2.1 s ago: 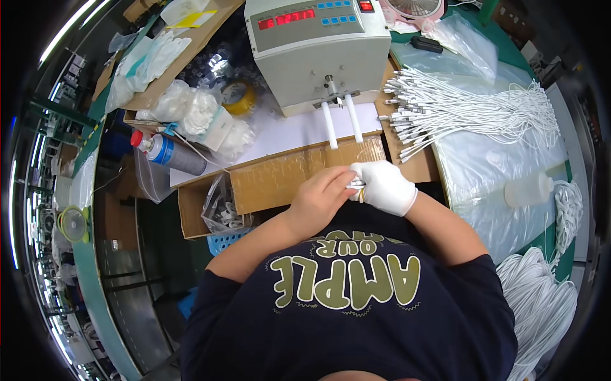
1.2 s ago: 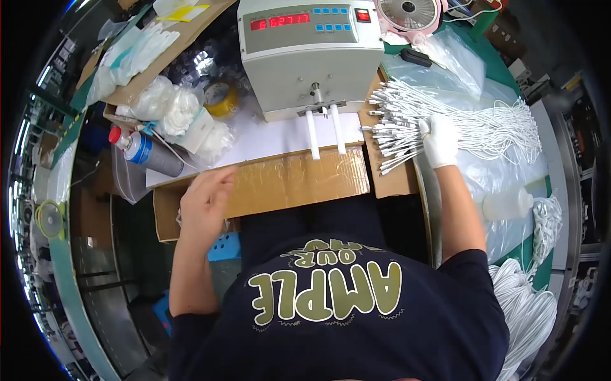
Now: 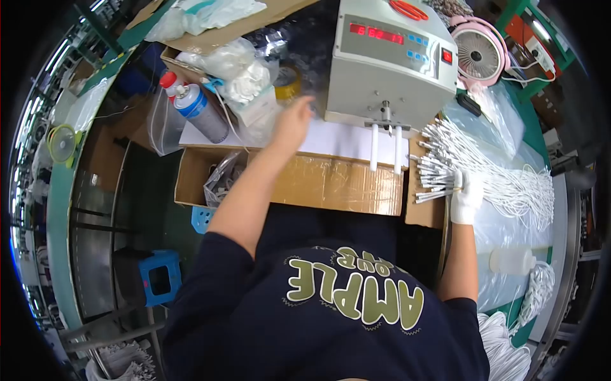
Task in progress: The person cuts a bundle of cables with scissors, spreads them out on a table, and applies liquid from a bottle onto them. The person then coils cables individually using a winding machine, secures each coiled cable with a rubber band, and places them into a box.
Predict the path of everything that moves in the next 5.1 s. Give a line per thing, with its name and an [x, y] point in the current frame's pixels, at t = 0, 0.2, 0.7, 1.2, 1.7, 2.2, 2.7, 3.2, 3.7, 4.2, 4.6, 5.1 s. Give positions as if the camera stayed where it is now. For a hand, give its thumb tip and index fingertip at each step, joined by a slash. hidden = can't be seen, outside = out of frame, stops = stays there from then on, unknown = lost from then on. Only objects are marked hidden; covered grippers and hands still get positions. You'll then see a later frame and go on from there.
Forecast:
white cable: hidden [442, 192] [408, 165] [400, 138] [390, 148] [387, 163] [391, 203] [377, 202] [369, 207] [284, 160] hidden hidden
small clear band: hidden hidden hidden [312, 151] [333, 142] [404, 158] [389, 200] hidden hidden hidden hidden hidden
left hand: [308, 109]/[312, 99] [317, 119]/[321, 113] [316, 162]/[319, 144] [312, 157]/[312, 148] [337, 148]/[336, 134] [403, 164]/[404, 160] [385, 203]/[396, 194] [373, 209]/[383, 195] [368, 210]/[375, 197] [284, 165]/[285, 153] [310, 128]/[308, 115] [308, 137]/[305, 123]
right hand: [458, 173]/[461, 171] [458, 174]/[461, 174] [409, 170]/[412, 165] [419, 149]/[425, 150] [404, 167]/[408, 163] [388, 159]/[374, 151] [384, 208]/[392, 199] [370, 209]/[376, 199] [363, 210]/[371, 200] [434, 166]/[428, 157] [466, 157]/[468, 162] [472, 150]/[466, 153]

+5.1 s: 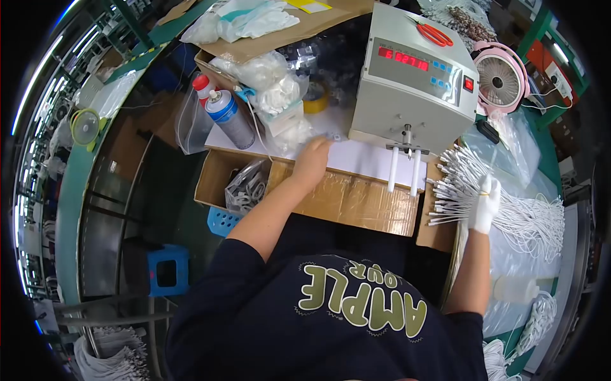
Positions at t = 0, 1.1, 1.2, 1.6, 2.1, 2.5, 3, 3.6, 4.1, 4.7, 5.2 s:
white cable: [468, 193] [408, 172] [407, 169] [412, 165] [408, 219] [399, 219] [374, 213] hidden hidden hidden hidden
white cable: hidden hidden hidden hidden hidden hidden hidden [461, 175] [416, 155] [408, 169] [412, 173]
small clear band: hidden hidden [333, 155] [423, 149] [405, 216] hidden hidden hidden hidden hidden hidden
small clear band: hidden hidden hidden hidden hidden hidden hidden hidden [339, 159] [345, 159] [424, 161]
left hand: [331, 153]/[330, 139] [333, 174]/[338, 158] [333, 172]/[336, 156] [425, 156]/[424, 143] [401, 220]/[414, 210] [391, 224]/[400, 210] [377, 214]/[385, 209] [328, 157]/[325, 148] [341, 172]/[342, 159] [350, 164]/[348, 151] [427, 169]/[424, 163]
right hand: [486, 178]/[481, 180] [431, 187]/[431, 182] [422, 187]/[426, 182] [405, 161]/[401, 150] [401, 222]/[410, 219] [388, 224]/[395, 216] [391, 214]/[391, 201] [469, 168]/[466, 172] [431, 167]/[430, 165] [427, 189]/[426, 184] [409, 165]/[399, 153]

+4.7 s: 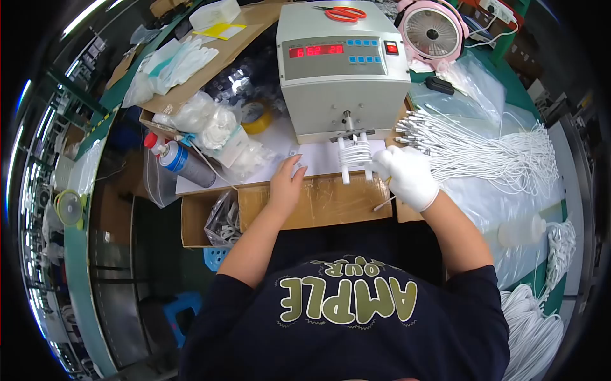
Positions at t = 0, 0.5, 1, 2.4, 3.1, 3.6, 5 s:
white cable: [356, 155] [363, 157] [367, 208] hidden hidden hidden hidden
white cable: hidden hidden hidden hidden [359, 136] [357, 157] [356, 211]
small clear band: [299, 166] [369, 141] [365, 207] hidden hidden hidden hidden
small clear band: hidden hidden hidden hidden hidden [308, 164] [354, 210]
left hand: [303, 169]/[298, 157] [373, 148]/[370, 143] [359, 213]/[370, 200] [232, 203]/[229, 198] [308, 182]/[305, 169] [310, 170]/[308, 159] [353, 218]/[358, 203]
right hand: [383, 168]/[380, 162] [357, 150]/[346, 142] [361, 217]/[370, 208] [432, 188]/[430, 182] [377, 145]/[372, 139] [383, 163]/[380, 160] [350, 218]/[357, 208]

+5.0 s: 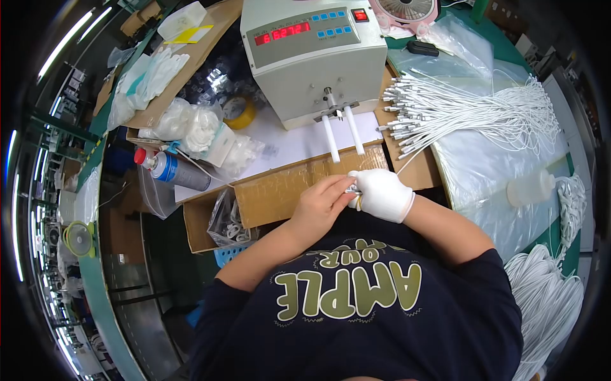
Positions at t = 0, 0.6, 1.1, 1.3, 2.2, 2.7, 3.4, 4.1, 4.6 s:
white cable: [352, 189] [331, 184] [221, 207] hidden hidden hidden hidden hidden hidden
white cable: [411, 159] [411, 159] [396, 180] [387, 133] [347, 127] [341, 131] [345, 131] [362, 189] [358, 190]
small clear band: hidden hidden hidden hidden [291, 158] [286, 144] [349, 112] [360, 187] hidden
left hand: [350, 196]/[352, 180] [337, 186]/[341, 178] [227, 213]/[222, 205] [267, 174]/[259, 165] [294, 172]/[292, 159] [291, 145]/[290, 134] [354, 120]/[352, 109] [354, 197]/[363, 180] [350, 196]/[353, 180]
right hand: [347, 197]/[353, 185] [345, 182]/[341, 165] [407, 171]/[402, 159] [386, 140]/[383, 130] [387, 127]/[390, 123] [337, 142]/[333, 123] [343, 124]/[333, 118] [356, 199]/[360, 187] [348, 200]/[361, 187]

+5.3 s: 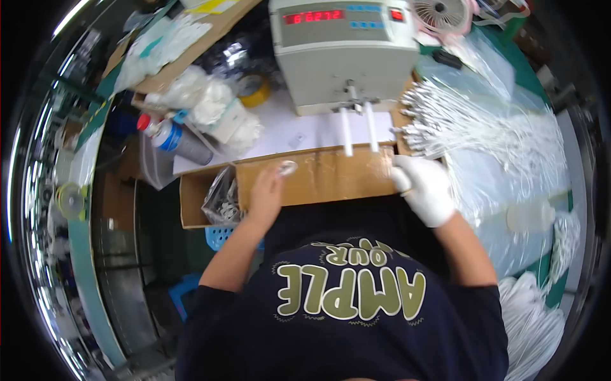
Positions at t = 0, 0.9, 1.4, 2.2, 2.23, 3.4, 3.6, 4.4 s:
white cable: [286, 169] [254, 173] stops
white cable: hidden [396, 148] [366, 107] [359, 128] [358, 126] [359, 185] [361, 191] [330, 178]
small clear band: [291, 140] [284, 153] [304, 159] [326, 118] [340, 111] [374, 183] hidden hidden
left hand: [281, 178]/[281, 164] [304, 154]/[300, 143] [310, 167]/[313, 157] [329, 127]/[324, 111] [340, 122]/[334, 105] [356, 192]/[360, 174] [359, 201]/[362, 182] [324, 183]/[324, 169]
right hand: [393, 176]/[397, 163] [399, 156]/[399, 148] [381, 115]/[381, 113] [354, 142]/[352, 130] [356, 135]/[352, 124] [355, 195]/[364, 188] [353, 201]/[360, 191] [414, 147]/[408, 137]

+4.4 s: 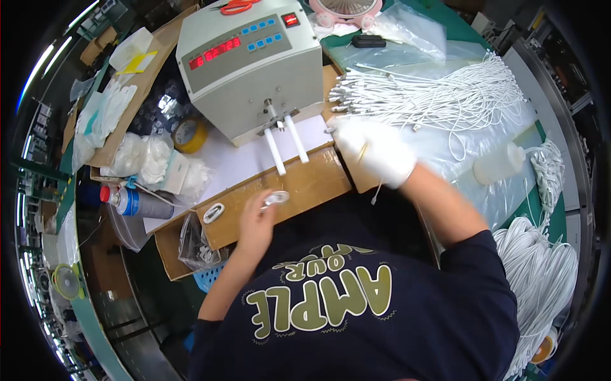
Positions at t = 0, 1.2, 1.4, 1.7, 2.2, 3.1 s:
white cable: [214, 212] [214, 212] [214, 212] [214, 212] [205, 223] hidden
white cable: [276, 198] [237, 200] [237, 200] [237, 200] [231, 206] hidden
white cable: [380, 189] [380, 189] [380, 189] [380, 189] [365, 179] [374, 137]
left hand: [272, 205]/[269, 191] [237, 208]/[236, 197] [241, 207]/[240, 197] [241, 210]/[242, 200] [234, 213]/[227, 200] [233, 142]/[229, 127]
right hand: [344, 143]/[336, 135] [546, 49]/[537, 47] [486, 76]/[483, 75] [446, 105]/[444, 107] [384, 170]/[377, 160] [383, 123]/[378, 120]

